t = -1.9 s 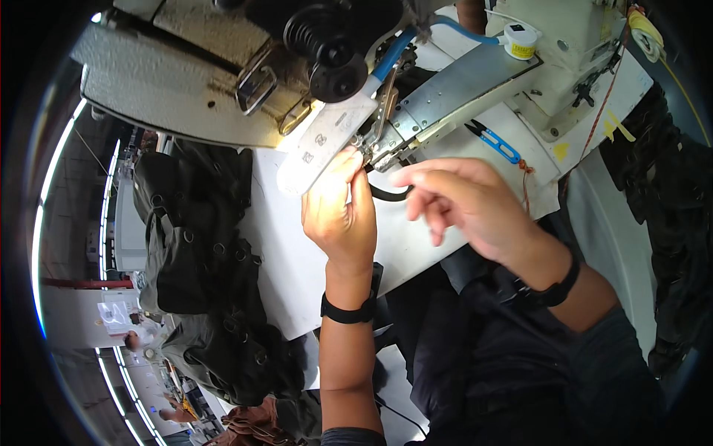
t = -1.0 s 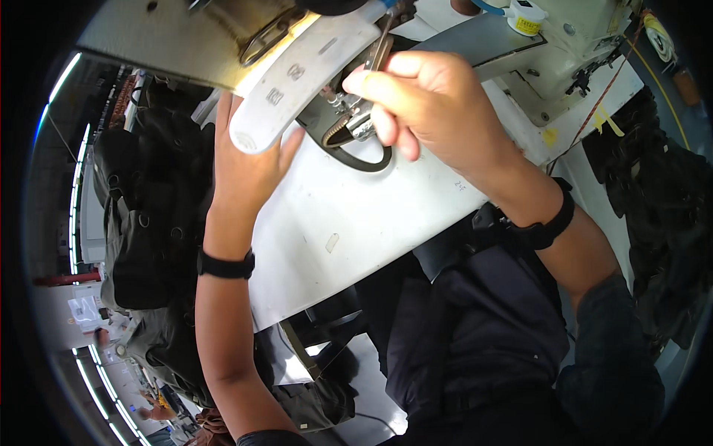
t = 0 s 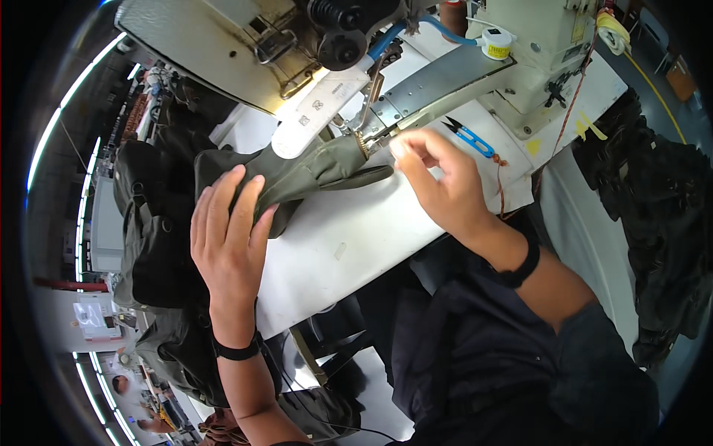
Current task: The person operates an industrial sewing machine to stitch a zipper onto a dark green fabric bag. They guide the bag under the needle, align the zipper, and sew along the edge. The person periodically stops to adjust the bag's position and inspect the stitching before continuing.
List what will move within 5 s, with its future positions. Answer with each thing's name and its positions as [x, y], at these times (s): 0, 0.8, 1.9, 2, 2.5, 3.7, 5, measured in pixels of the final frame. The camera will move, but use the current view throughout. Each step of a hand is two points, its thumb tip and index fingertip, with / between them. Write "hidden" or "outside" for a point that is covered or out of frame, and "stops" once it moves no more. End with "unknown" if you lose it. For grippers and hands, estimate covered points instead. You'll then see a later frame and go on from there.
dark green zippered fabric bag: [278, 178] [354, 272] [348, 256] [346, 255] [349, 247] [343, 245] [354, 239]
left hand: [262, 207]/[254, 183] [288, 178]/[297, 169] [344, 146]/[346, 142] [342, 145]/[342, 141] [333, 138]/[339, 122] [327, 137]/[334, 112] [301, 98]/[296, 96]
right hand: [399, 150]/[391, 140] [384, 190]/[369, 216] [393, 208]/[403, 232] [395, 208]/[406, 233] [406, 217]/[421, 241] [391, 188]/[391, 191] [438, 235]/[439, 233]

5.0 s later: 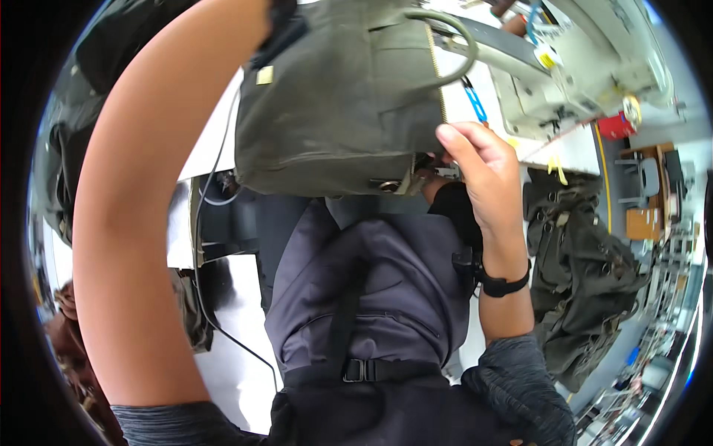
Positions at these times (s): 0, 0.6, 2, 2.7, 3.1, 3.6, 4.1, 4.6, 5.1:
dark green zippered fabric bag: [340, 100] [360, 79] [377, 65] [367, 43] [359, 29] [350, 19] [339, 1] outside outside
left hand: outside [383, 140]/[408, 121] [401, 165]/[393, 95] [411, 140]/[413, 88] [407, 109]/[414, 69] [402, 84]/[414, 52] [394, 57]/[405, 36] [388, 48]/[395, 24] [386, 33]/[401, 22]
right hand: [441, 129]/[432, 135] [423, 125]/[409, 141] [421, 134]/[396, 158] [426, 112]/[412, 147] [425, 90]/[411, 120] [423, 71]/[401, 93] [417, 44]/[393, 53] [425, 34]/[401, 42] [426, 36]/[409, 46]

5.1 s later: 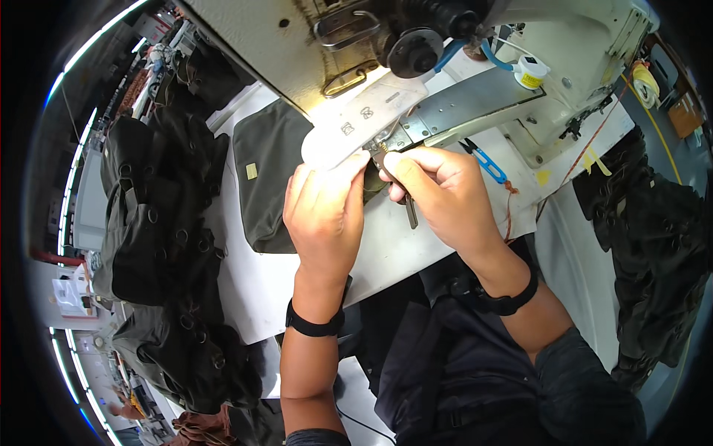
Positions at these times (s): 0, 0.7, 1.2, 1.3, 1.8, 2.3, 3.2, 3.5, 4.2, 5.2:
dark green zippered fabric bag: [290, 162] [292, 175] [307, 166] [311, 172] [339, 251] [365, 268] [349, 254] [305, 235] [305, 232] [361, 267]
left hand: [357, 173]/[361, 158] [357, 156]/[359, 148] [323, 201]/[312, 173] [304, 214]/[299, 189] [353, 166]/[339, 140] [366, 163]/[377, 120] [286, 148]/[290, 138] [278, 142]/[282, 133] [282, 143]/[287, 133] [372, 180]/[321, 171]
right hand: [393, 159]/[385, 174] [479, 140]/[473, 138] unknown

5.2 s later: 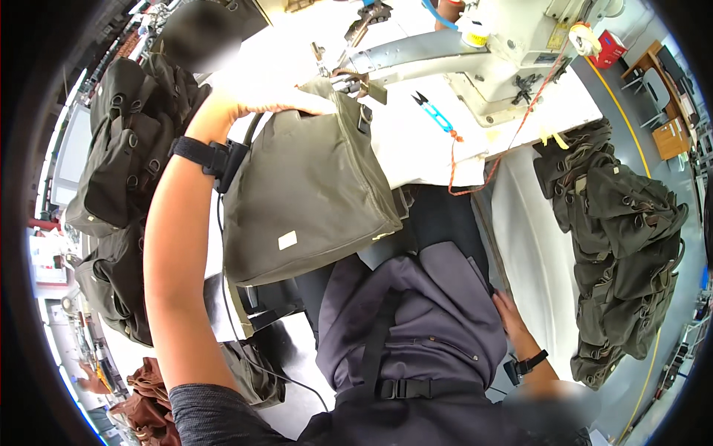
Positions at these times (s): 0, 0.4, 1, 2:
dark green zippered fabric bag: [306, 190] [312, 183] [316, 170] [293, 190]
left hand: [326, 110]/[284, 101] [315, 85]/[308, 88] [332, 96]/[349, 54] [271, 95]/[274, 86]
right hand: [494, 298]/[495, 286] [491, 176]/[492, 156] [368, 102]/[353, 81] [323, 78]/[298, 72]

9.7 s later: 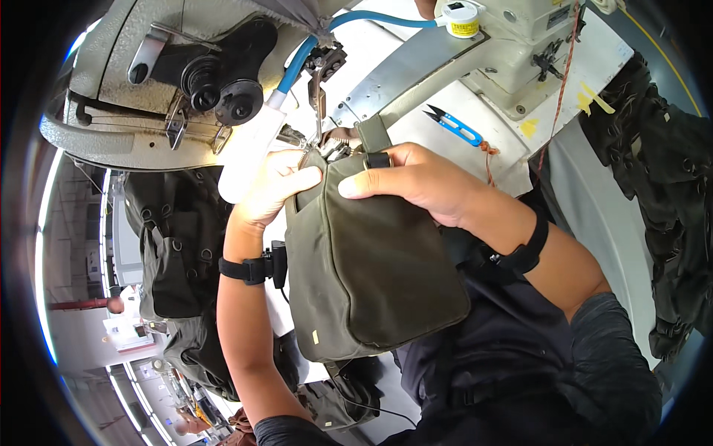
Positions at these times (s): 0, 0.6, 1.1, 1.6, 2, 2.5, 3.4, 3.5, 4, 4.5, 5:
dark green zippered fabric bag: [368, 256] [376, 244] [365, 239] [364, 237] [364, 234] [362, 233] [311, 237] [312, 237] [294, 213] [296, 209] [291, 203]
left hand: [319, 173]/[297, 179] [324, 166]/[289, 176] [330, 168]/[318, 105] [333, 163]/[321, 105] [332, 160]/[314, 102] [329, 160]/[319, 100] [294, 324]/[275, 256] [306, 334]/[279, 259] [290, 275]/[264, 216] [353, 220]/[311, 166] [333, 224]/[328, 171]
right hand: [352, 186]/[346, 190] [353, 174]/[369, 176] [347, 137]/[360, 89] [346, 143]/[339, 133] [347, 133]/[353, 123] [337, 130]/[344, 123] [337, 194]/[333, 180] [335, 195]/[329, 176] [348, 220]/[384, 211] [364, 206]/[379, 216] [350, 189]/[372, 208]

